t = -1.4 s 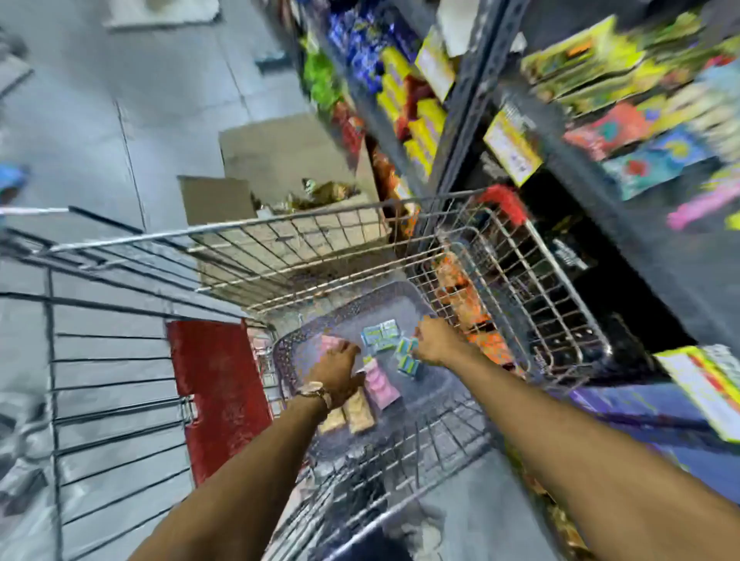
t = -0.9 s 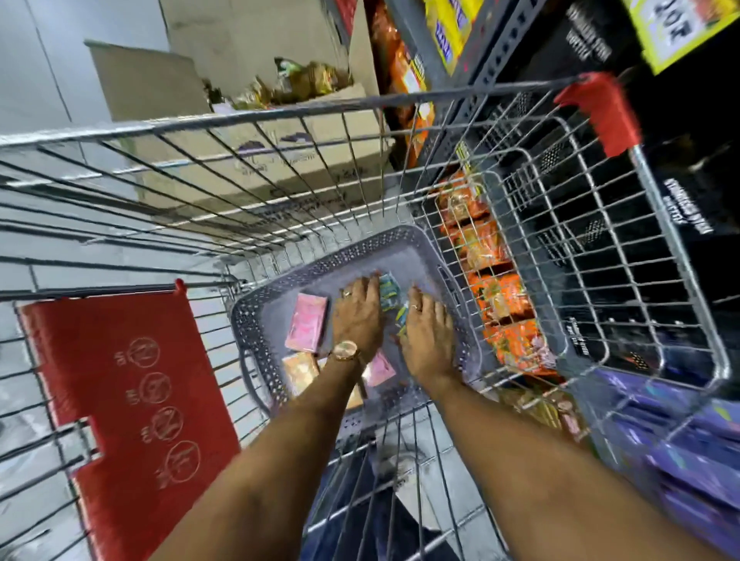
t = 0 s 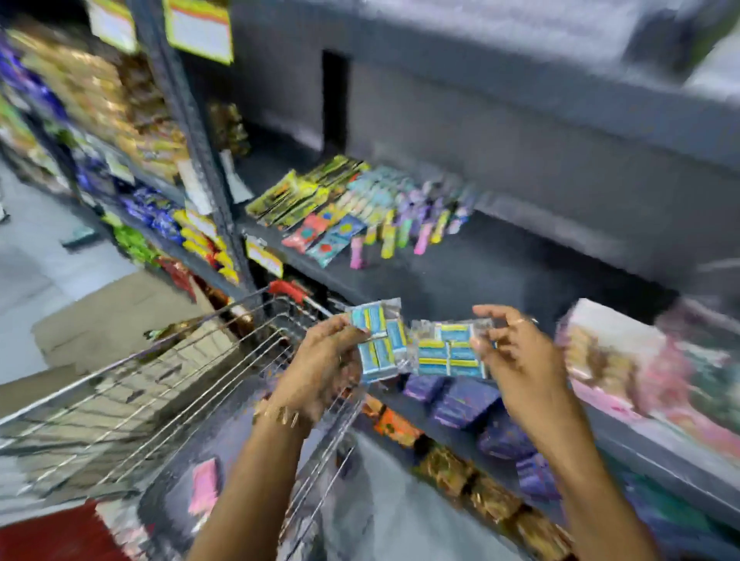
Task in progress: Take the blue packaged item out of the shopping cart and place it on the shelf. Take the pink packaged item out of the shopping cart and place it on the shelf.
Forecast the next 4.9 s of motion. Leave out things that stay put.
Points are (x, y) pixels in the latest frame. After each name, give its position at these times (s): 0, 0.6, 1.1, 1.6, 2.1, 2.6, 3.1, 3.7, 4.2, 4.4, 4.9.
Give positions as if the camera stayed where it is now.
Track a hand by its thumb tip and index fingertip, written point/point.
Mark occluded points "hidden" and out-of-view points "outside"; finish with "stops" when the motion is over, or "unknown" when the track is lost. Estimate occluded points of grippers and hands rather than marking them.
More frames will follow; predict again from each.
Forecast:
blue striped clear packet: (379, 340) (719, 376) (706, 394) hidden hidden hidden hidden hidden hidden hidden hidden
blue striped clear packet: (449, 349) outside outside hidden hidden hidden hidden hidden hidden hidden hidden
small pink pack: (203, 486) (203, 486) (203, 486) (203, 486) (203, 486) (203, 486) (204, 456) (375, 295) (599, 351) (601, 346) (600, 344)
small pink pack: (260, 482) (260, 482) (260, 482) (260, 482) (260, 482) (254, 485) (248, 434) (418, 297) (641, 369) (647, 369) (649, 360)
left hand: (371, 340)/(380, 334) (728, 377)/(731, 350) (706, 388)/(707, 364) (451, 341)/(446, 316) (191, 492)/(170, 498) (218, 486)/(185, 496) (228, 446)/(207, 466) (400, 328)/(380, 296) (614, 378)/(612, 341) (581, 367)/(587, 333) (558, 355)/(578, 349)
right hand: (471, 337)/(469, 313) outside outside (495, 370)/(497, 343) (226, 460)/(239, 446) (253, 520)/(267, 492) (244, 435)/(250, 433) (424, 317)/(426, 296) (650, 377)/(648, 362) (647, 386)/(638, 374) (640, 380)/(636, 369)

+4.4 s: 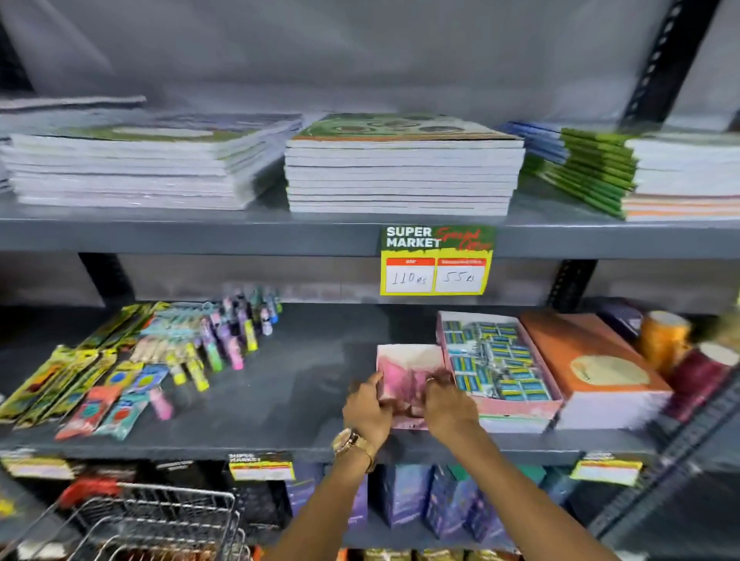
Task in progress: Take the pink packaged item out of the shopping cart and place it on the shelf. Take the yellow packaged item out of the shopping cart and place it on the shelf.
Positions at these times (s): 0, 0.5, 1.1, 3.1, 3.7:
small pink pack: (395, 381) (394, 379) (388, 380) hidden (334, 406)
small pink pack: (427, 383) (426, 375) (417, 378) hidden (361, 406)
small yellow-orange pack: hidden hidden hidden outside (186, 466)
small yellow-orange pack: hidden hidden hidden outside (240, 439)
left hand: (392, 405)/(386, 374) (373, 405)/(387, 390) (380, 407)/(377, 382) outside (193, 491)/(182, 462)
right hand: (436, 395)/(432, 387) (433, 391)/(431, 383) (432, 393)/(427, 385) outside (234, 448)/(232, 446)

